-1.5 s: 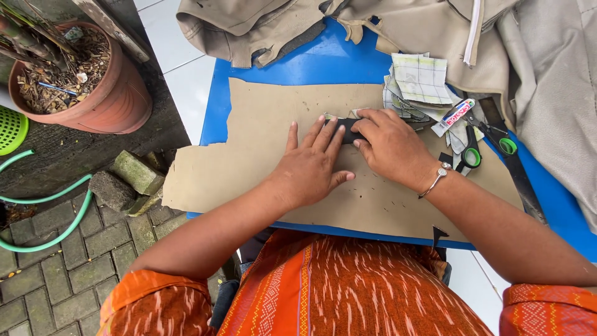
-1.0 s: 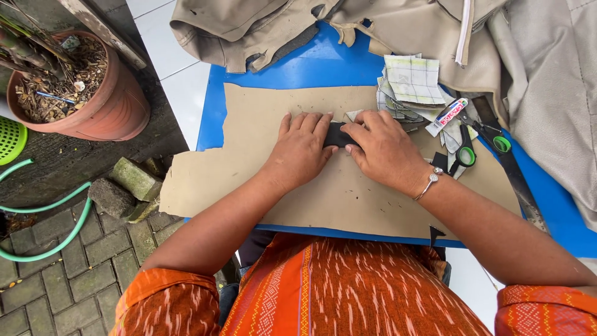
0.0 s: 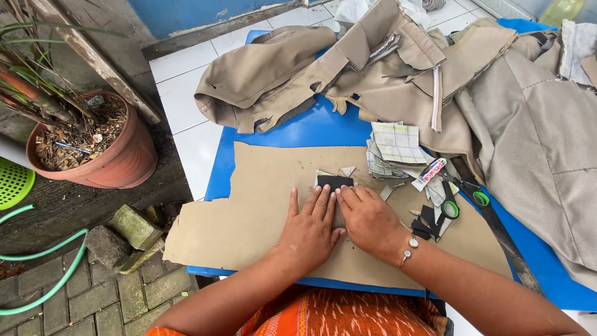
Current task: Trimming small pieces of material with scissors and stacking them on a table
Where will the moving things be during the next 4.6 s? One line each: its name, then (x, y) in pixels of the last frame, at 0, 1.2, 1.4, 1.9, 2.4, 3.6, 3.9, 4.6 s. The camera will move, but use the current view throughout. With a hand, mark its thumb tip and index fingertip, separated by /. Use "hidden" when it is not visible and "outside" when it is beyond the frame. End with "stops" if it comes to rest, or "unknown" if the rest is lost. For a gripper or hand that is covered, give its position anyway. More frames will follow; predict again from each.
black leather piece with pale backing: (335, 184) (334, 186) (331, 185) (338, 189) (299, 159) (294, 162) stops
black leather piece with checked backing: (397, 143) (397, 143) (397, 143) (397, 143) (394, 141) (349, 164) (346, 165) (349, 173)
left hand: (346, 231)/(334, 198) (344, 226)/(333, 195) (339, 220)/(331, 192) (325, 200)/(328, 194) (288, 169)/(289, 164) (345, 172)/(351, 161) (345, 171)/(348, 158) (352, 182)/(357, 173)
right hand: (343, 213)/(337, 197) (346, 210)/(343, 196) (339, 208)/(334, 185) (347, 212)/(346, 195) (403, 162)/(398, 151) (365, 169)/(363, 164) (365, 178)/(364, 160) (365, 170)/(363, 163)

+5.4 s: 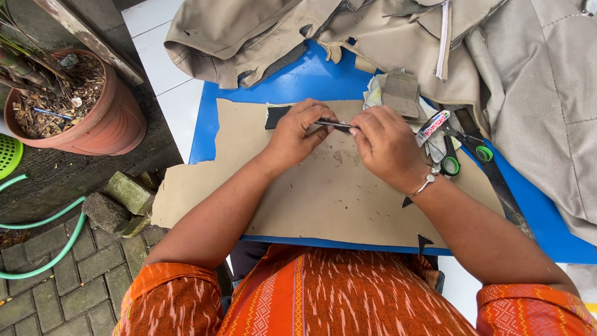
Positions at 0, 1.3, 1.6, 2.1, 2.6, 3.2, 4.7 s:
black leather piece with checked backing: (336, 125) (331, 135) (333, 136) (336, 129) (336, 133) (330, 112) (286, 109)
left hand: (334, 128)/(336, 122) (323, 144)/(326, 133) (323, 136)/(324, 130) (323, 140)/(324, 130) (321, 139)/(325, 123) (316, 115)/(327, 109) (295, 129)/(291, 104)
right hand: (353, 126)/(351, 122) (329, 157)/(331, 134) (330, 158)/(333, 134) (320, 169)/(325, 148) (323, 169)/(329, 152) (338, 150)/(335, 139) (397, 109)/(392, 105)

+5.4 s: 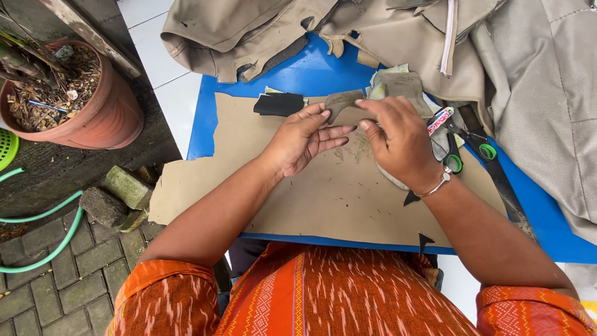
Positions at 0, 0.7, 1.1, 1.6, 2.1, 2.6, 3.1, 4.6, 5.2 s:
tan leather piece: (346, 108) (334, 125) (337, 124) (334, 130) (335, 133) (337, 132) (335, 139) (282, 100) (277, 100)
tan leather piece: (404, 88) (404, 88) (404, 88) (404, 88) (404, 88) (404, 88) (404, 88) (402, 89) (347, 114)
left hand: (326, 113)/(336, 107) (331, 130)/(328, 120) (332, 136)/(332, 114) (330, 158)/(331, 150) (330, 152)/(330, 148) (330, 150)/(329, 149) (331, 151)/(334, 142) (270, 110)/(271, 105) (334, 122)/(342, 122)
right hand: (362, 120)/(358, 105) (345, 142)/(342, 132) (345, 135)/(346, 112) (346, 135)/(347, 120) (347, 145)/(338, 132) (348, 155)/(342, 148) (347, 147)/(336, 131) (395, 126)/(392, 99) (339, 143)/(333, 139)

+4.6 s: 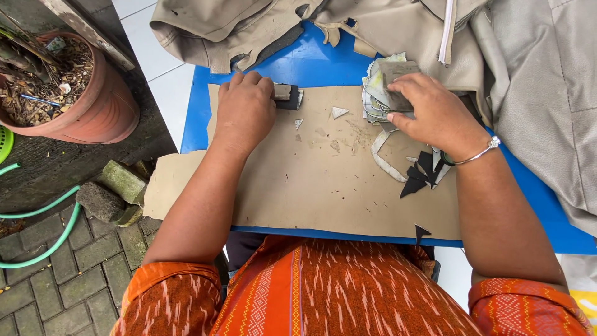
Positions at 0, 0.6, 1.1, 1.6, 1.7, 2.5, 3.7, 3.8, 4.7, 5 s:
tan leather piece: (399, 79) (344, 105) (343, 113) (345, 115) (345, 115) (333, 132) (338, 134) (336, 133) (287, 94) (317, 93)
black leather piece with white and yellow backing: hidden (399, 87) (399, 87) (399, 87) (399, 87) (399, 87) (399, 87) (399, 87) (391, 83) (379, 79)
left hand: (266, 103)/(267, 97) (330, 114)/(339, 114) (326, 102)/(343, 109) (339, 121)/(337, 128) (337, 122)/(338, 125) (326, 141)/(329, 134) (326, 139)/(327, 132) (326, 136)/(327, 127) (273, 111)/(280, 100) (308, 107)/(318, 84)
right hand: (392, 117)/(390, 90) (335, 135)/(329, 132) (353, 116)/(353, 103) (351, 113)/(354, 97) (352, 120)/(357, 106) (342, 135)/(339, 128) (339, 158)/(340, 154) (337, 157)/(338, 154) (410, 112)/(397, 93) (390, 98)/(383, 91)

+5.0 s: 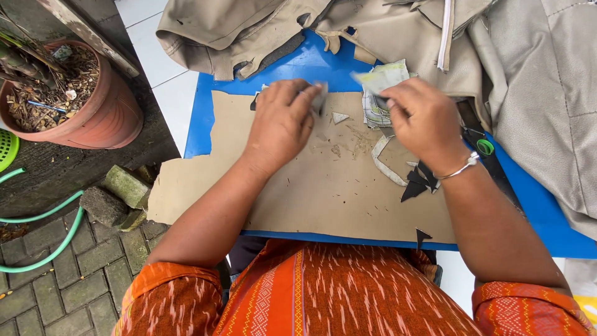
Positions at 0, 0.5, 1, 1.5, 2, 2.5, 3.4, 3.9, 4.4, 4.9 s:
tan leather piece: (317, 98) (338, 120) (297, 93) (297, 93) (297, 93) (297, 93) (297, 93) (297, 93) (297, 93) hidden
black leather piece with white and yellow backing: (378, 84) (370, 110) (351, 105) (339, 119) (344, 123) (335, 139) (337, 140) (340, 138) (334, 120) (318, 102)
black scissors with green handles: (481, 144) (481, 144) (481, 144) (481, 144) (481, 144) (481, 144) (481, 144) (453, 144) (465, 156) (468, 152)
left hand: (308, 111)/(319, 89) (340, 149)/(341, 125) (340, 116)/(335, 120) (322, 118)/(335, 104) (338, 121)/(346, 115) (315, 143)/(328, 140) (328, 148)/(328, 129) (333, 148)/(334, 123) (318, 103)/(324, 104) (312, 110)/(309, 92)
right hand: (389, 102)/(382, 95) (381, 107)/(375, 90) (364, 117)/(357, 95) (356, 123)/(354, 107) (357, 119)/(360, 90) (343, 157)/(346, 143) (348, 154)/(343, 140) (462, 165)/(474, 136) (491, 167)/(483, 142) (497, 174)/(494, 147)

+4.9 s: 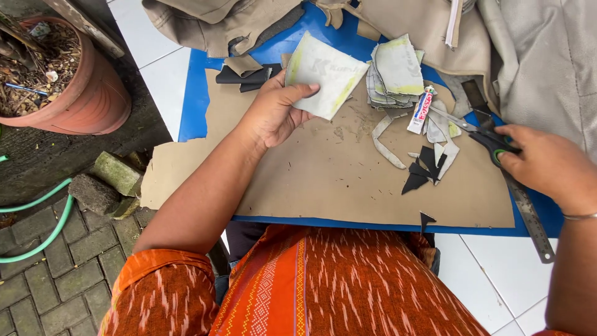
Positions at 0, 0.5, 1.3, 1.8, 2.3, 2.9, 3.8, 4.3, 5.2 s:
black leather piece with white and yellow backing: (326, 77) (329, 66) (304, 29) (299, 34) (302, 31) (307, 35) (295, 46) (296, 44) (302, 50)
black scissors with green handles: (478, 133) (494, 90) (371, 63) (348, 86) (351, 84) (354, 84) (350, 89) (350, 89) (354, 87)
left hand: (316, 88)/(312, 69) (322, 90)/(312, 57) (335, 32)/(305, 20) (322, 39)/(290, 34) (329, 47)/(290, 32) (334, 53)/(295, 33) (336, 53)/(321, 48) (337, 56)/(325, 53) (342, 62)/(330, 60)
right hand: (502, 156)/(499, 128) (479, 122)/(470, 97) (360, 109)/(354, 95) (345, 124)/(342, 116) (346, 121)/(343, 116) (347, 121)/(346, 117) (338, 131)/(341, 116) (342, 128)/(342, 122) (344, 127)/(342, 120)

